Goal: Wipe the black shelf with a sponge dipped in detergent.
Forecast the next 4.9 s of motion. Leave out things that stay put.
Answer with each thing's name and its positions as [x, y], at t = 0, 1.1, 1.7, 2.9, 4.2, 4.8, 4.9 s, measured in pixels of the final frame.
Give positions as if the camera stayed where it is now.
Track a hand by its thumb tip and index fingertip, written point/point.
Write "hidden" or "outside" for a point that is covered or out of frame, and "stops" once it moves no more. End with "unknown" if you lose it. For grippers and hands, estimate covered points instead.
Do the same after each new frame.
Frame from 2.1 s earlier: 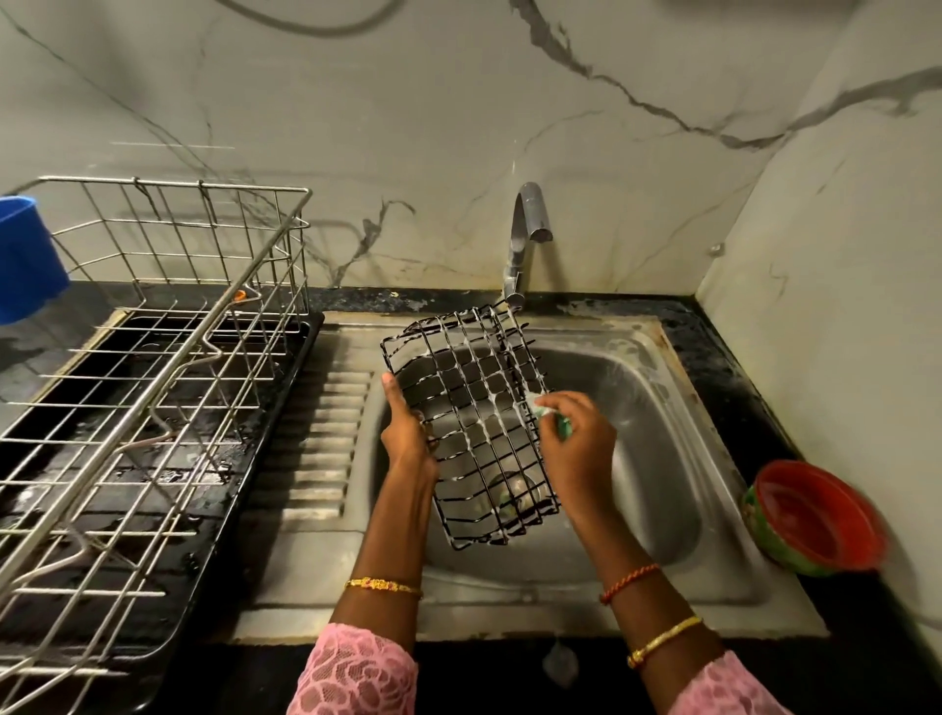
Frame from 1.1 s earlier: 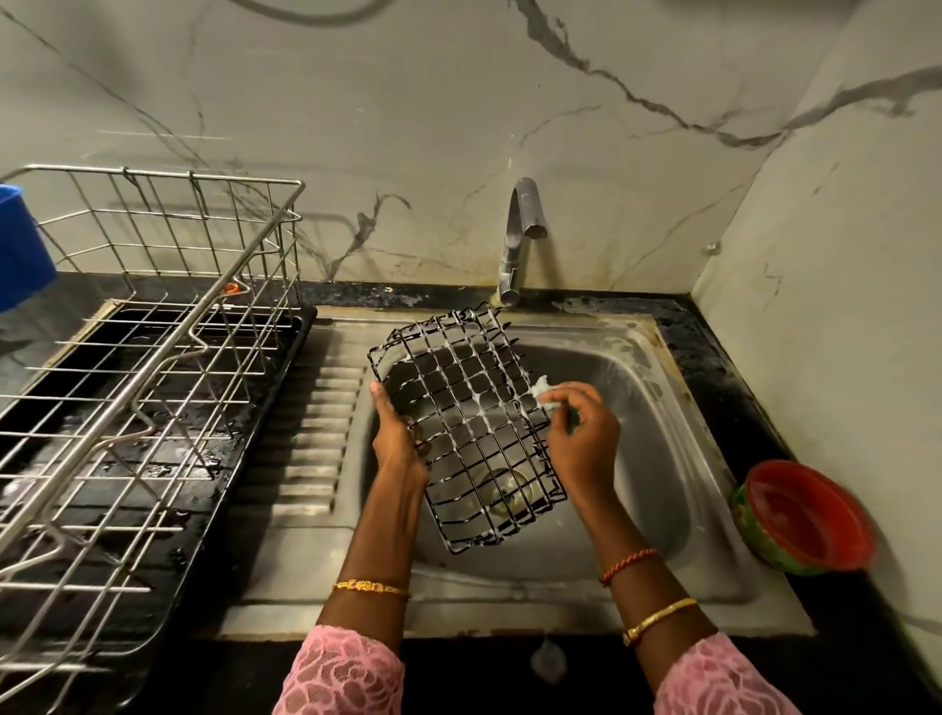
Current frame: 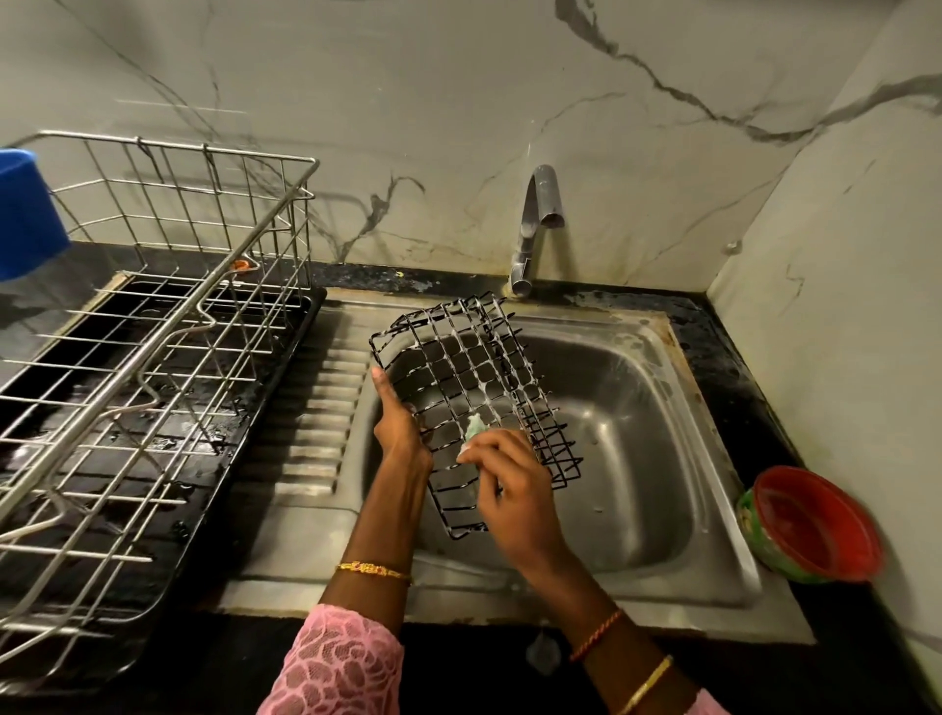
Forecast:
black wire basket shelf: [471, 405] [453, 414] [460, 413] [456, 414] [459, 422] [459, 416] [456, 415]
small green soapy sponge: [474, 432] [501, 439] [483, 469] [512, 452] [556, 434] [564, 427] [550, 433]
left hand: [381, 367]/[403, 392] [367, 379]/[387, 414] [371, 382]/[389, 416] [372, 379]/[393, 407] [370, 382]/[396, 411] [370, 377]/[399, 403] [371, 377]/[400, 402]
right hand: [492, 455]/[469, 454] [488, 438]/[480, 439] [490, 488]/[480, 480] [502, 450]/[505, 436] [557, 434]/[550, 425] [563, 428]/[555, 411] [554, 438]/[540, 422]

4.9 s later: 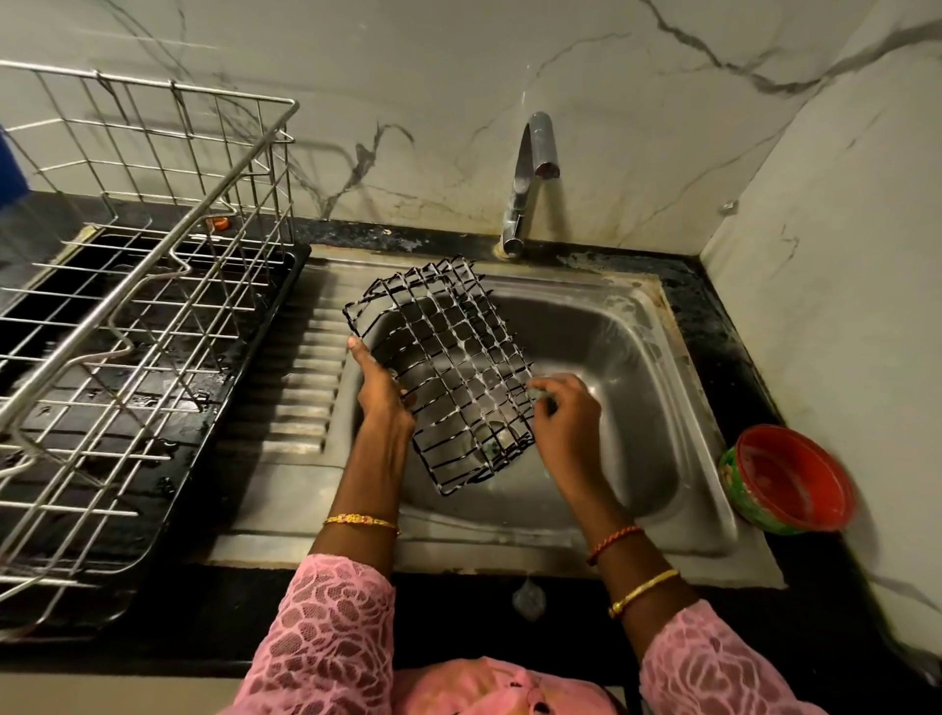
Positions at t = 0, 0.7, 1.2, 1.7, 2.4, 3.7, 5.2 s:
small green soapy sponge: [540, 392] [516, 423] [520, 417] [508, 418] [492, 413] [458, 449] [549, 373]
left hand: [358, 335]/[389, 362] [360, 335]/[386, 362] [358, 336]/[383, 366] [357, 338]/[387, 365] [345, 346]/[373, 376] [334, 349]/[365, 376] [346, 334]/[395, 360]
right hand: [544, 397]/[531, 381] [534, 430]/[504, 412] [546, 419]/[517, 402] [527, 425]/[496, 410] [510, 416]/[487, 406] [473, 457]/[450, 446] [560, 375]/[550, 354]

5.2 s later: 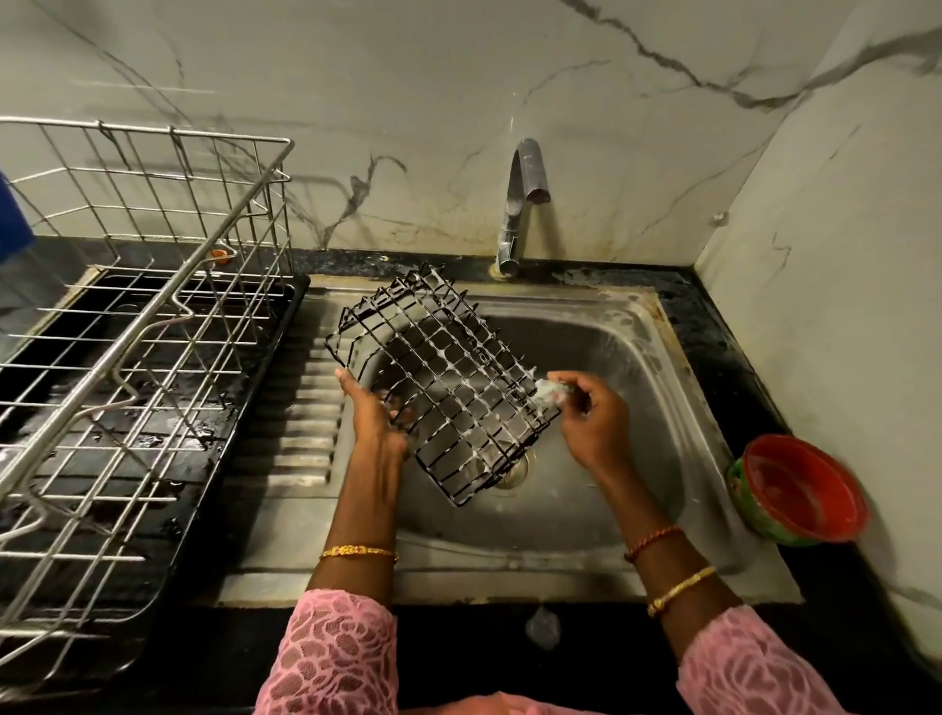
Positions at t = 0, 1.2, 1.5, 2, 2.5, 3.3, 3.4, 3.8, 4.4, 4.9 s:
black wire basket shelf: [442, 383] [441, 385] [428, 387] [433, 381] [442, 392] [445, 384] [452, 396] [452, 394] [459, 391] [474, 395]
small green soapy sponge: [551, 394] [553, 389] [521, 454] [522, 457] [482, 380] [484, 417] [472, 358] [482, 299] [490, 420] [539, 321]
left hand: [347, 364]/[397, 386] [346, 377]/[381, 404] [335, 386]/[374, 408] [342, 368]/[390, 394] [370, 340]/[420, 381] [385, 329]/[417, 384] [393, 329]/[423, 386] [395, 329]/[417, 389] [411, 333]/[425, 394] [448, 330]/[445, 391]
right hand: [562, 394]/[550, 374] [556, 395]/[550, 379] [513, 454]/[519, 431] [509, 464]/[511, 449] [473, 378]/[467, 361] [477, 405]/[469, 393] [472, 353]/[467, 337] [480, 292]/[484, 272] [485, 431]/[480, 415] [536, 329]/[541, 306]

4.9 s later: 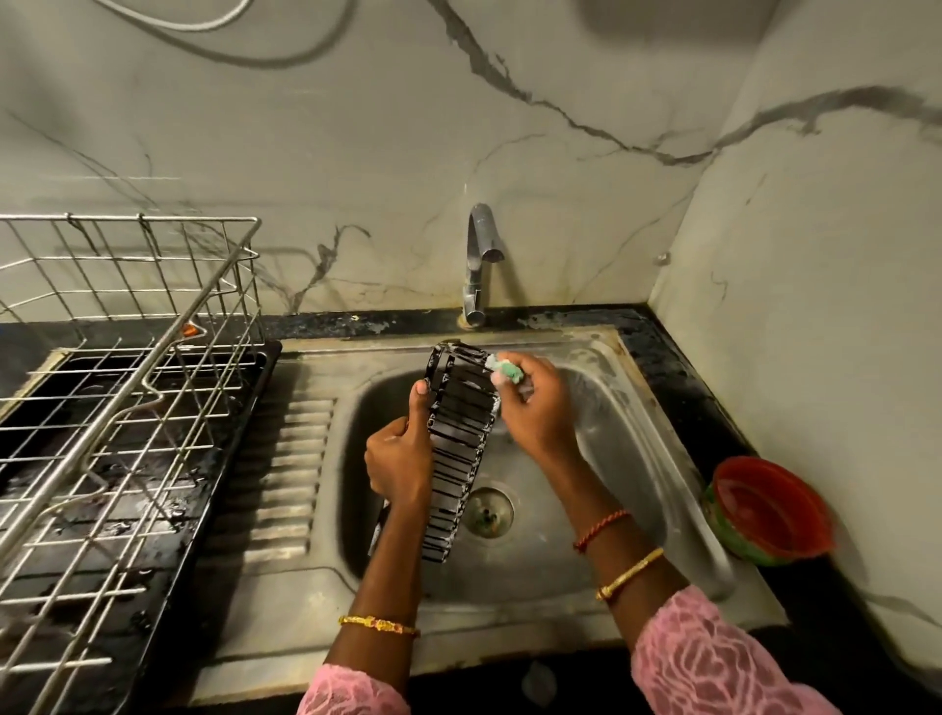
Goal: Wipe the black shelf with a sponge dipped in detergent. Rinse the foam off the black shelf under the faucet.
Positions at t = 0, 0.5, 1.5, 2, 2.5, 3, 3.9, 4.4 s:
black wire basket shelf: [449, 447] [471, 458] [523, 442] [534, 459] [508, 435] [502, 432] [497, 415] [498, 391]
small green soapy sponge: [505, 369] [536, 383] [747, 441] [749, 468] [751, 495] stops
left hand: [419, 386]/[421, 445] [452, 391]/[443, 454] [500, 377]/[502, 418] [513, 404]/[522, 426] [523, 414]/[534, 408] [485, 293]/[456, 308] [447, 320]/[443, 331] [417, 325]/[429, 347]
right hand: [503, 377]/[506, 355] [534, 386]/[538, 366] [752, 441]/[756, 436] [682, 423]/[684, 424] [503, 371]/[545, 369] [530, 372]/[527, 366] [524, 359]/[519, 340] [537, 348]/[522, 320]

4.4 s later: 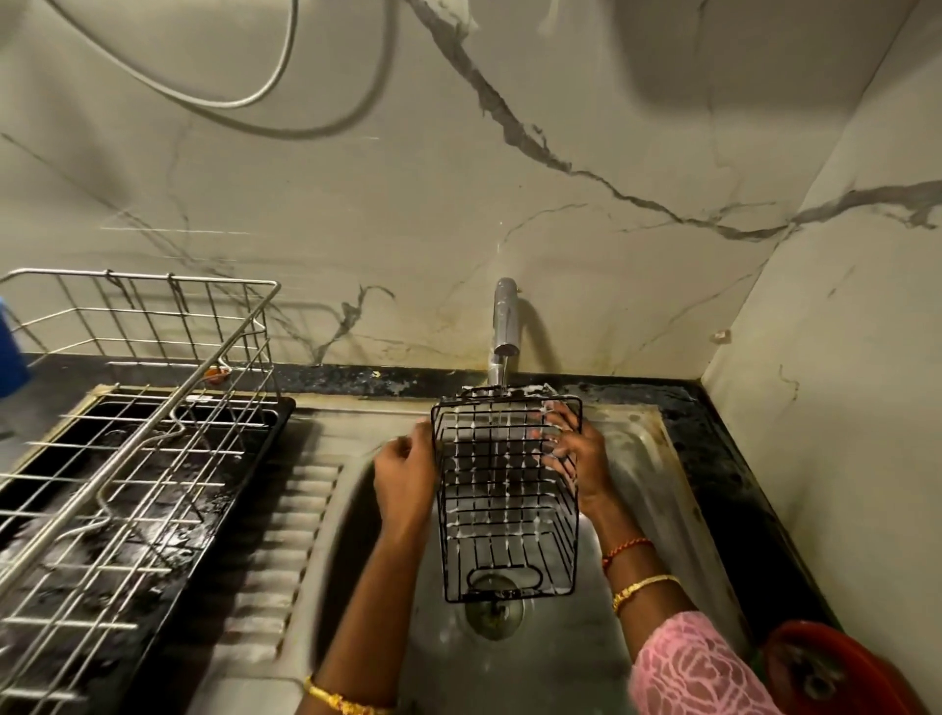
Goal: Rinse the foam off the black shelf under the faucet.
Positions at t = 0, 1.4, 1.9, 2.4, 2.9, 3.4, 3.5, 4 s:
black wire basket shelf: [506, 494] [504, 479] [485, 489] [502, 488] [488, 476] [499, 501] [502, 505] [513, 507]
left hand: [420, 415]/[433, 437] [461, 413]/[516, 414] [453, 415]/[502, 414] [456, 414]/[514, 415] [435, 427]/[482, 426] [448, 450]/[506, 450] [452, 450]/[510, 449] [450, 458]/[444, 471]
right hand: [556, 445]/[544, 408] [499, 387]/[489, 379] [479, 395]/[486, 390] [506, 409]/[487, 396] [541, 421]/[543, 419] [541, 451]/[537, 461] [545, 451]/[542, 463] [563, 441]/[560, 460]

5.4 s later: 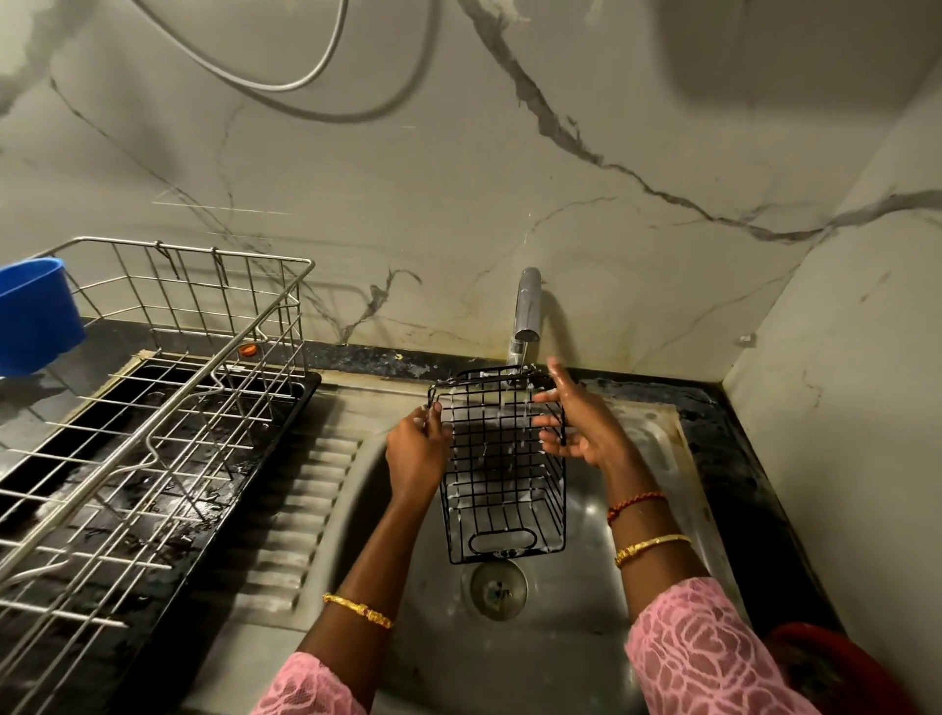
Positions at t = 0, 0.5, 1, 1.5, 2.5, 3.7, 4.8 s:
black wire basket shelf: [499, 463] [483, 464] [476, 466] [469, 460] [517, 446] [541, 449] [556, 453]
left hand: [433, 406]/[445, 421] [410, 411]/[426, 431] [406, 419]/[420, 426] [398, 423]/[414, 429] [459, 391]/[466, 398] [495, 387]/[497, 388] [494, 424]/[504, 404]
right hand: [560, 358]/[535, 401] [565, 368]/[522, 399] [553, 380]/[520, 404] [546, 380]/[515, 404] [563, 378]/[570, 380] [602, 385]/[596, 400] [622, 400]/[622, 417]

